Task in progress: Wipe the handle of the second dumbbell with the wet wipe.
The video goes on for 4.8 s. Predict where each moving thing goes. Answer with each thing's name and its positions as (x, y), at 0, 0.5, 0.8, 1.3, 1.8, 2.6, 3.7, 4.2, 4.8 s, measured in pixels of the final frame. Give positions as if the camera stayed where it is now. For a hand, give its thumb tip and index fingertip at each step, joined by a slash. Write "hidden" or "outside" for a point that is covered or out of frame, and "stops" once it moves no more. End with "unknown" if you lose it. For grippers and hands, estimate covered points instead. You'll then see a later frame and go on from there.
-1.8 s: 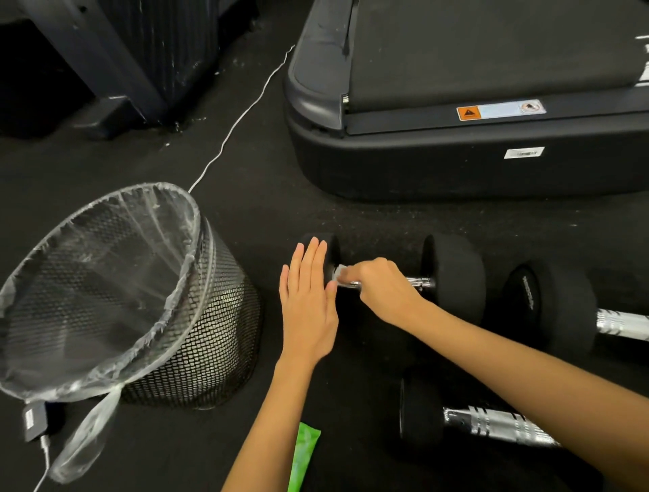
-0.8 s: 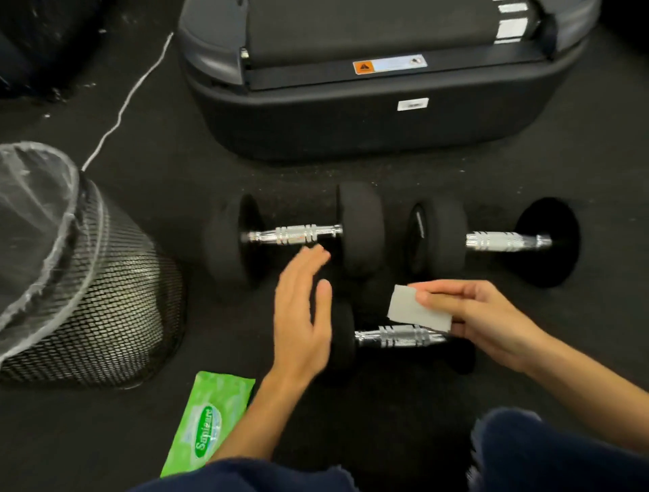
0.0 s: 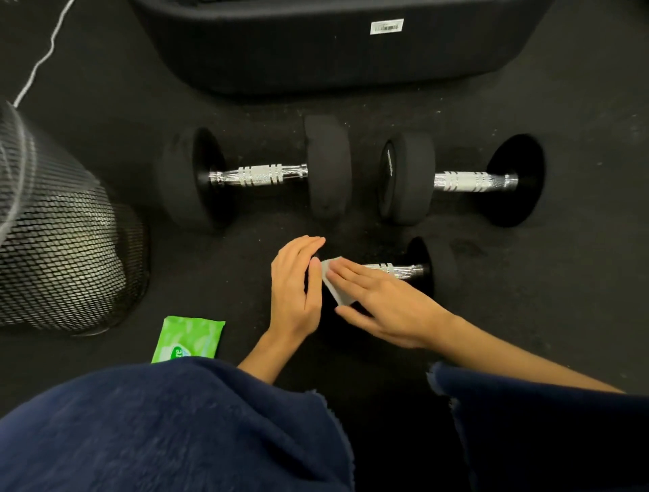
right hand: (337, 306)/(328, 265) (335, 286)/(326, 259) (328, 275)/(323, 263) (339, 287)/(326, 265) (330, 285)/(323, 270) (325, 273)/(323, 268) (334, 286)/(322, 275) (331, 291)/(320, 280) (340, 292)/(325, 281)

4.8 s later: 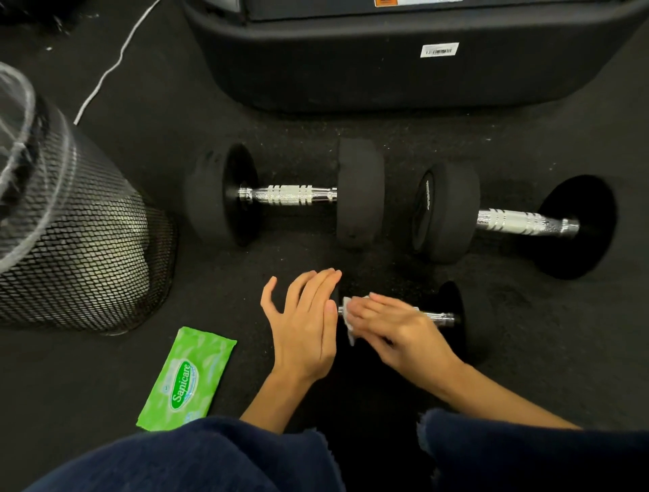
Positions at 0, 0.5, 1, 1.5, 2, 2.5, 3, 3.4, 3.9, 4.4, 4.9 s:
white wet wipe: (350, 320) (349, 318) (348, 318) (359, 321) (349, 316) (351, 318) (349, 318) (348, 305) (354, 318) (391, 320) (386, 318)
left hand: (326, 298)/(337, 272) (328, 295)/(338, 272) (328, 295)/(338, 272) (326, 299)/(336, 274) (327, 296)/(336, 272) (326, 293)/(335, 271) (327, 294)/(336, 272) (326, 296)/(336, 274) (329, 297)/(337, 273) (348, 322)/(362, 277) (358, 341)/(396, 301)
right hand: (357, 331)/(343, 315) (345, 318)/(337, 309) (348, 324)/(338, 317) (355, 317)/(348, 310) (346, 312)/(339, 304) (356, 318)/(346, 304) (358, 334)/(344, 317) (344, 291)/(352, 306) (363, 337)/(349, 318) (449, 315)/(457, 285) (465, 333)/(487, 285)

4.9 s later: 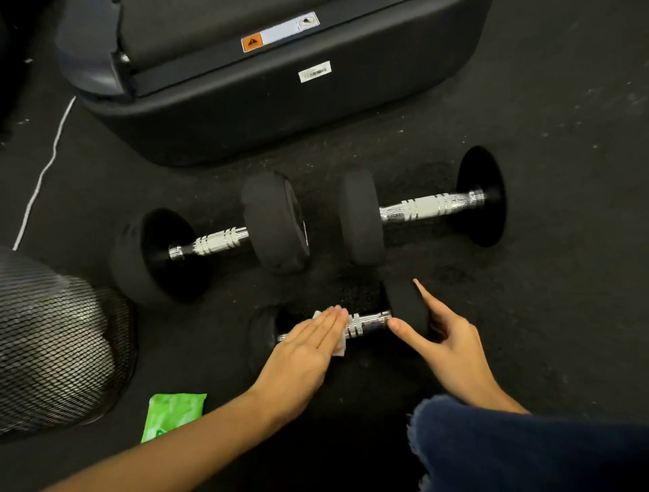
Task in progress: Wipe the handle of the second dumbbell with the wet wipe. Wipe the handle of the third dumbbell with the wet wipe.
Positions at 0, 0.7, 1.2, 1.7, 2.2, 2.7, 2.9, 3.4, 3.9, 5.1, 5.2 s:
white wet wipe: (333, 333) (375, 322) (380, 322) (385, 322) (379, 323) (373, 319) (364, 318) (364, 334) (372, 322) (419, 233) (437, 202)
left hand: (314, 362)/(338, 314) (363, 342)/(368, 303) (372, 328)/(373, 298) (377, 321)/(377, 298) (369, 323)/(374, 296) (369, 323)/(377, 299) (352, 321)/(361, 297) (357, 338)/(378, 320) (362, 333)/(375, 305) (420, 269)/(403, 195) (411, 228)/(377, 161)
right hand: (392, 331)/(413, 275) (393, 327)/(412, 273) (395, 326)/(413, 274) (398, 323)/(415, 274) (398, 322)/(414, 275) (396, 312)/(412, 272) (396, 311)/(414, 272) (397, 314)/(413, 272) (396, 315)/(413, 273) (425, 230)/(415, 216) (443, 199)/(435, 196)

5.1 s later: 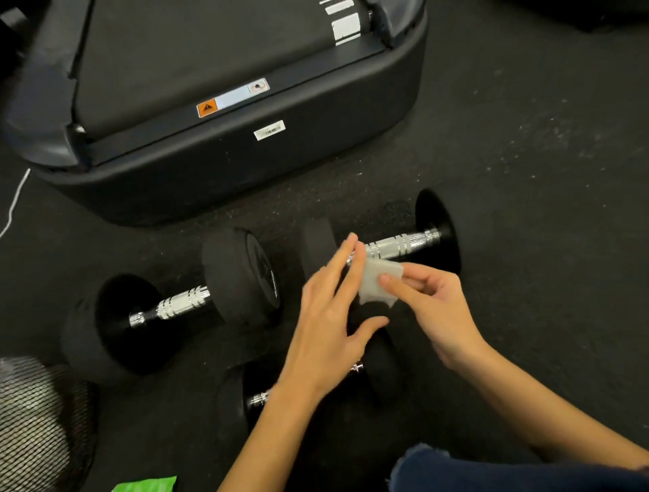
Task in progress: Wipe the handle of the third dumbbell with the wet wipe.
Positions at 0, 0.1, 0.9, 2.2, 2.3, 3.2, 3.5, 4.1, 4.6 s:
white wet wipe: (379, 281) (394, 248) (355, 257) (356, 261) (363, 262) (342, 247) (345, 247) (356, 260) (349, 251)
left hand: (385, 317)/(359, 247) (370, 277)/(330, 216) (328, 230)/(320, 210) (335, 253)/(325, 220) stops
right hand: (384, 278)/(374, 265) (398, 246)/(390, 243) (368, 263)/(354, 244) (372, 270)/(351, 248) (374, 274)/(348, 254) (359, 254)/(349, 251) (352, 257)/(348, 249) (363, 272)/(352, 253) (359, 260)/(349, 246)

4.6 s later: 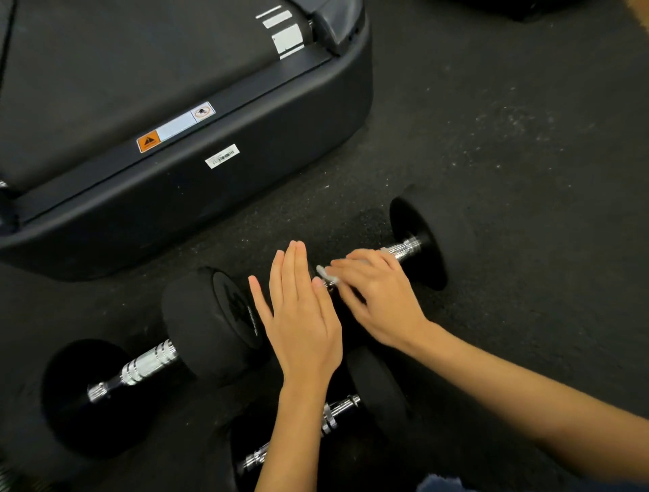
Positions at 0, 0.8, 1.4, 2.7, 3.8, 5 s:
white wet wipe: (328, 275) (327, 279) (322, 275) (326, 270) (340, 279) (335, 276)
right hand: (340, 283)/(327, 269) (354, 280)/(333, 271) (347, 280)/(324, 274) (347, 276)/(336, 280) (355, 290)/(336, 278) (353, 280)/(329, 276)

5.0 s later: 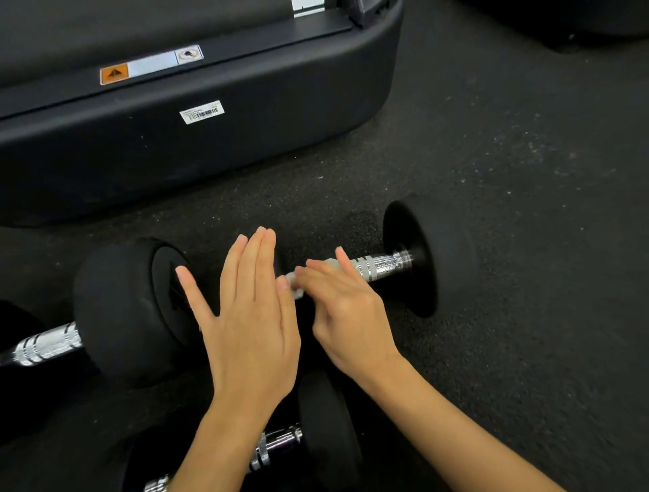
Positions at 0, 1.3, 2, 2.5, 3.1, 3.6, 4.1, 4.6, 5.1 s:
white wet wipe: (306, 279) (330, 275) (373, 329) (365, 245) (392, 265) (386, 270) (398, 252) (398, 253) (398, 258)
left hand: (278, 278)/(266, 232) (278, 278)/(263, 232) (318, 289)/(306, 237) (373, 255)/(385, 255) (374, 295)/(386, 252) (355, 311)/(384, 262) (372, 272)/(398, 228) (364, 264)/(391, 239) (364, 271)/(396, 234)
right hand: (326, 287)/(300, 277) (351, 291)/(327, 270) (382, 318)/(370, 310) (465, 270)/(486, 228) (437, 245)/(460, 212) (441, 250)/(461, 216) (441, 248)/(462, 212) (447, 251)/(465, 215) (447, 253)/(468, 218)

